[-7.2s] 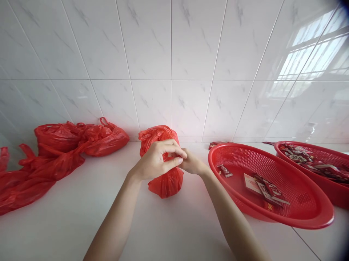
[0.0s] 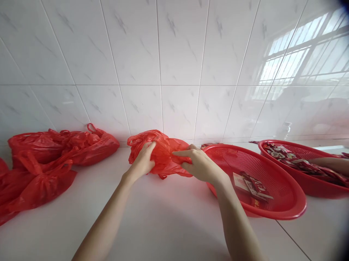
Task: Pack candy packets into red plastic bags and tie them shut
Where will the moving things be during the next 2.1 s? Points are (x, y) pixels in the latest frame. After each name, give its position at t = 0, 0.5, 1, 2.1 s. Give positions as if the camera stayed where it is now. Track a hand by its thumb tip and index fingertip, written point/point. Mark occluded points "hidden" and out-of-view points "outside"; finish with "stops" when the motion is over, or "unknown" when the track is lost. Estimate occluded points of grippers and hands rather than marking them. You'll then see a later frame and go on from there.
open red plastic bag: (169, 157) (166, 167) (163, 169) (163, 165)
left hand: (154, 162)/(161, 147) (155, 172)/(159, 146) (149, 172)/(162, 152) (142, 166)/(151, 150)
right hand: (183, 163)/(173, 152) (182, 165)/(173, 139) (177, 166)/(178, 168) (191, 168)/(185, 161)

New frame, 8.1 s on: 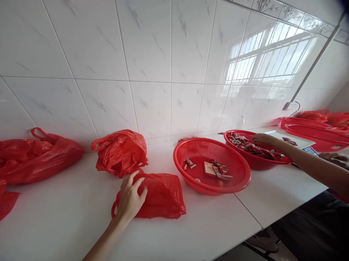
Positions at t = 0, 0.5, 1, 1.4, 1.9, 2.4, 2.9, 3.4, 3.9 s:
open red plastic bag: (155, 196) (152, 195) (149, 191) (147, 194) (148, 200) (147, 196) (148, 195) (148, 196) (149, 191)
left hand: (144, 185)/(145, 179) (143, 198)/(146, 185) (136, 191)/(141, 183) (136, 202)/(143, 194) (137, 218)/(141, 188) (134, 204)/(141, 185) (135, 197)/(137, 186) (125, 213)/(138, 187) (138, 195)/(147, 186)

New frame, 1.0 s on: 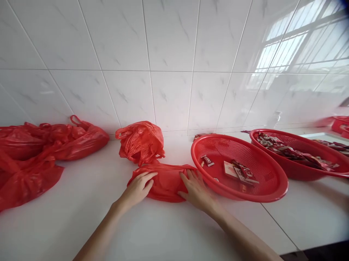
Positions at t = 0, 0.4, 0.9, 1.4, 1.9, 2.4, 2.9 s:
open red plastic bag: (165, 182) (163, 185) (164, 190) (163, 187) (164, 186) (164, 187) (165, 183)
left hand: (153, 181)/(158, 174) (153, 191)/(160, 184) (153, 205)/(157, 178) (151, 193)/(157, 175) (152, 186)/(154, 176) (143, 199)/(155, 177) (155, 185)/(164, 178)
right hand: (180, 192)/(179, 174) (173, 195)/(174, 193) (171, 206)/(174, 179) (176, 195)/(173, 179) (183, 197)/(177, 178) (188, 196)/(179, 179) (182, 187)/(173, 185)

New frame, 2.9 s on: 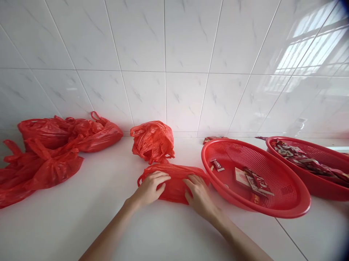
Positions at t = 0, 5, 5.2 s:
left hand: (165, 184)/(173, 178) (171, 182)/(174, 180) (171, 181)/(174, 180)
right hand: (191, 190)/(182, 185) outside/(237, 260) (254, 175)/(243, 163)

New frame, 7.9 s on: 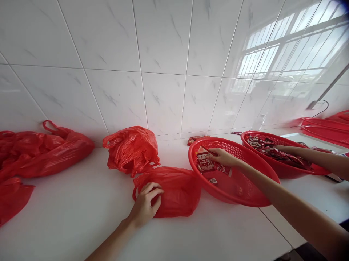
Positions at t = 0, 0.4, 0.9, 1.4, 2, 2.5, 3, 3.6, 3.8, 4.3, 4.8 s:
open red plastic bag: (171, 191) (170, 191) (167, 195) (167, 194) (165, 191) (156, 187) (150, 183) (149, 178) (150, 178) (149, 177) (155, 183)
bunch of candy packets: (210, 162) (216, 146) (167, 191) (167, 191) (167, 191) (160, 186) (154, 178) (148, 184) (148, 182) (147, 184) (153, 188)
left hand: (159, 196)/(165, 195) (160, 197)/(166, 193) (149, 193)/(152, 195) (155, 195)/(158, 190) (172, 215)/(180, 196) (150, 190)/(151, 183) (128, 187)/(135, 174) (123, 189)/(131, 174) (117, 180)/(121, 171) (116, 157)/(117, 141) (162, 164)/(161, 146)
right hand: (205, 157)/(205, 159) (214, 136)/(209, 136) (166, 179)/(168, 180) (158, 172)/(154, 171) (165, 169)/(159, 167) (175, 186)/(177, 188) (175, 173)/(179, 178) (182, 163)/(180, 167) (187, 161)/(182, 162) (176, 161)/(172, 155) (178, 153)/(172, 146)

